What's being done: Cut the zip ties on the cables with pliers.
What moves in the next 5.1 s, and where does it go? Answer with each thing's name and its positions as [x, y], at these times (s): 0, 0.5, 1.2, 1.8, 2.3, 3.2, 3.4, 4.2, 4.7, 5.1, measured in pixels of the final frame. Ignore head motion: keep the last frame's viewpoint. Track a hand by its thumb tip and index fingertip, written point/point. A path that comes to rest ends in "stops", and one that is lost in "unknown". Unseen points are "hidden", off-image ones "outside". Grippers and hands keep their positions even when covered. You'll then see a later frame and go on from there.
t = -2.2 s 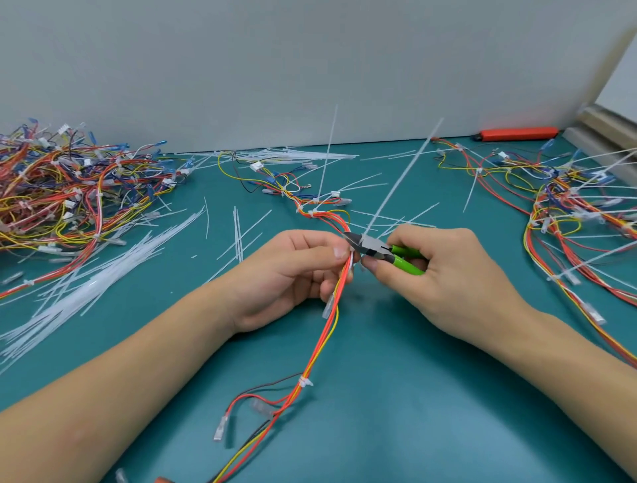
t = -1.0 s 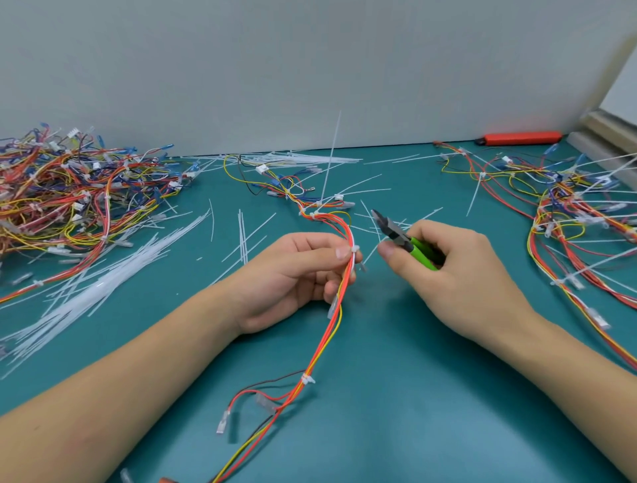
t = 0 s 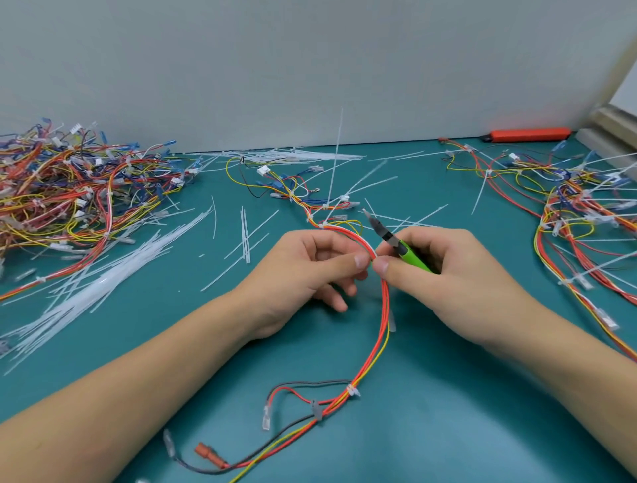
green-handled cutting pliers: [405, 252] [401, 278] [412, 251] [403, 260] [396, 256] [398, 259] [399, 258] [402, 266] [404, 253] [408, 234]
red and yellow wire harness: [383, 282] [382, 290] [381, 283] [381, 290] [383, 296] [386, 297] [388, 295] [386, 298] [380, 278] [369, 262]
left hand: [366, 264]/[365, 265] [331, 223]/[342, 224] [334, 231]/[340, 218] [346, 250]/[358, 237] [354, 257]/[365, 256] [354, 259]/[365, 244] [355, 258]/[363, 240] [361, 263]/[362, 242] [350, 243]/[355, 225] [330, 217]/[334, 205]
right hand: [374, 263]/[377, 267] [381, 294]/[397, 295] [387, 259]/[406, 267] [380, 268]/[399, 277] [379, 259]/[378, 270] [380, 254]/[391, 276] [381, 261]/[384, 254] [381, 285]/[391, 251] [399, 279]/[401, 259] [410, 249]/[401, 248]

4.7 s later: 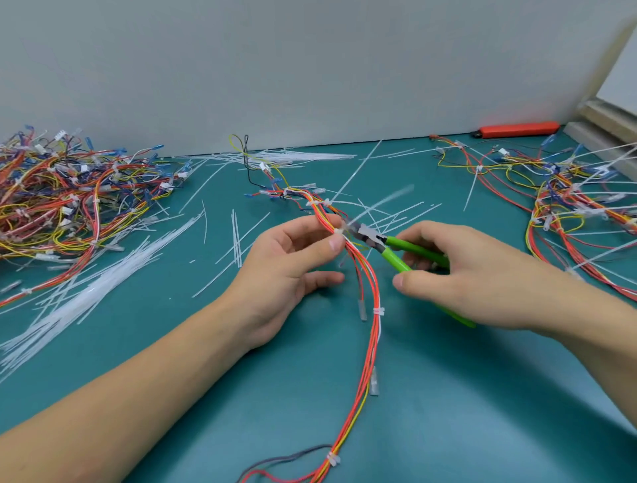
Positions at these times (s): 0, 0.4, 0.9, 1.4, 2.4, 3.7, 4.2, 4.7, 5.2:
green-handled cutting pliers: [396, 253] [400, 234] [392, 247] [388, 246] stops
red and yellow wire harness: [372, 279] [361, 263] [330, 281] [335, 283] [340, 286] stops
left hand: [342, 244]/[346, 226] [320, 219]/[324, 207] [326, 234]/[339, 227] [338, 248]/[354, 232] [344, 251]/[358, 226] stops
right hand: [391, 279]/[393, 259] [401, 249]/[392, 248] [395, 266]/[396, 262] [399, 274]/[379, 239] [382, 263]/[383, 252] [383, 262]/[384, 250] [383, 264]/[385, 256] [382, 266]/[385, 260] [380, 264]/[380, 251]

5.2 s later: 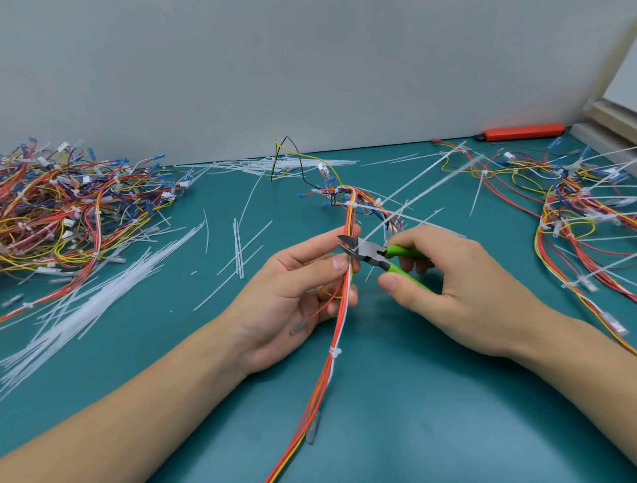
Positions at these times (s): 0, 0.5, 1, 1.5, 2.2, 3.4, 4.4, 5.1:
left hand: [349, 263]/[364, 235] [349, 267]/[367, 237] [349, 269]/[366, 234] [348, 271]/[371, 244] [347, 269]/[370, 246] [349, 269]/[369, 247] [348, 270]/[368, 251] [349, 268]/[359, 253]
right hand: [384, 276]/[385, 261] [386, 276]/[386, 262] [388, 277]/[386, 262] [386, 277]/[388, 254] [382, 276]/[387, 257] [382, 279]/[386, 266] [383, 278]/[389, 265] [382, 282]/[385, 278]

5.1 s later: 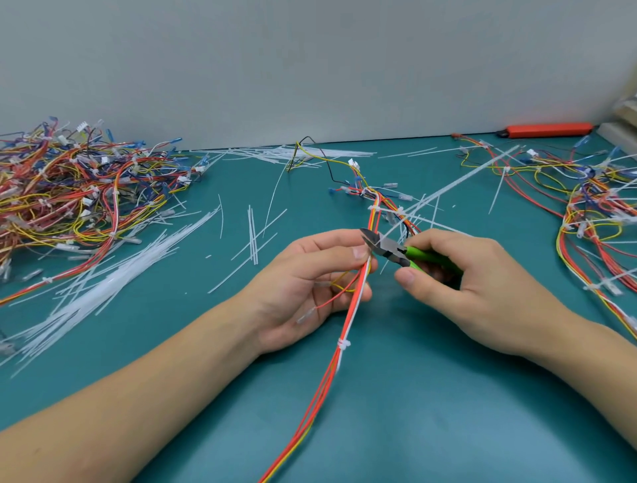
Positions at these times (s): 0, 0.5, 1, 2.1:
right hand: [401, 273]/[403, 270] [398, 274]/[404, 275] [403, 272]/[398, 268] [405, 261]/[398, 267]

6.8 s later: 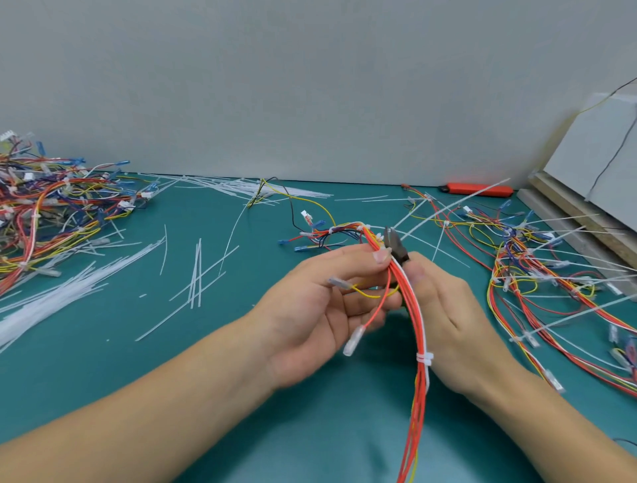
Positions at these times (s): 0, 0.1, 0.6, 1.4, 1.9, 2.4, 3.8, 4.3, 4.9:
green-handled cutting pliers: [399, 254] [395, 256] [395, 278] stops
red and yellow wire harness: [411, 301] [402, 303] [361, 313] [364, 316] [368, 315] stops
left hand: [389, 258]/[401, 260] [383, 262]/[396, 258] [361, 279]/[375, 268] [363, 282]/[382, 272] [364, 279]/[381, 272] [361, 274]/[376, 276] stops
right hand: [394, 266]/[387, 296] [400, 264]/[382, 289] [383, 275]/[398, 291] [383, 277]/[384, 283] [385, 278]/[408, 295] [387, 276]/[396, 296] [385, 276]/[385, 293] [383, 278]/[405, 303] [391, 274]/[388, 298]

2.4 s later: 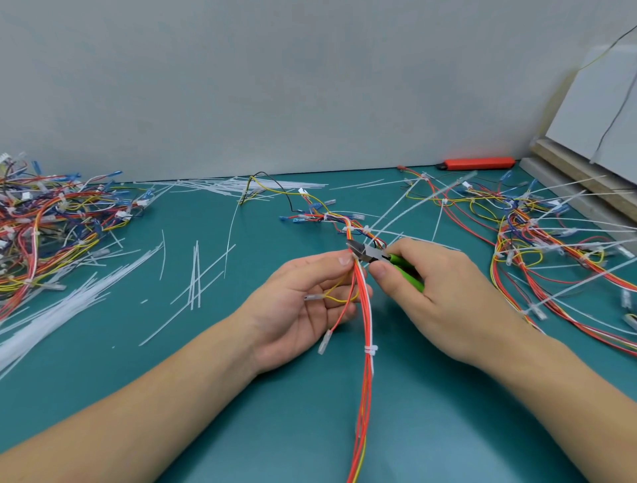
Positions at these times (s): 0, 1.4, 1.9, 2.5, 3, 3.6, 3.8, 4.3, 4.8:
green-handled cutting pliers: [392, 261] [392, 264] [391, 267] [392, 263] [392, 264] [395, 264] [396, 265] [394, 265] [389, 274]
right hand: [380, 261]/[392, 280] [377, 261]/[382, 278] [375, 263]/[403, 286] [382, 258]/[385, 283] [379, 262]/[402, 287] [381, 258]/[384, 278] [379, 260]/[397, 285] [378, 262]/[401, 285] [375, 297]/[366, 255]

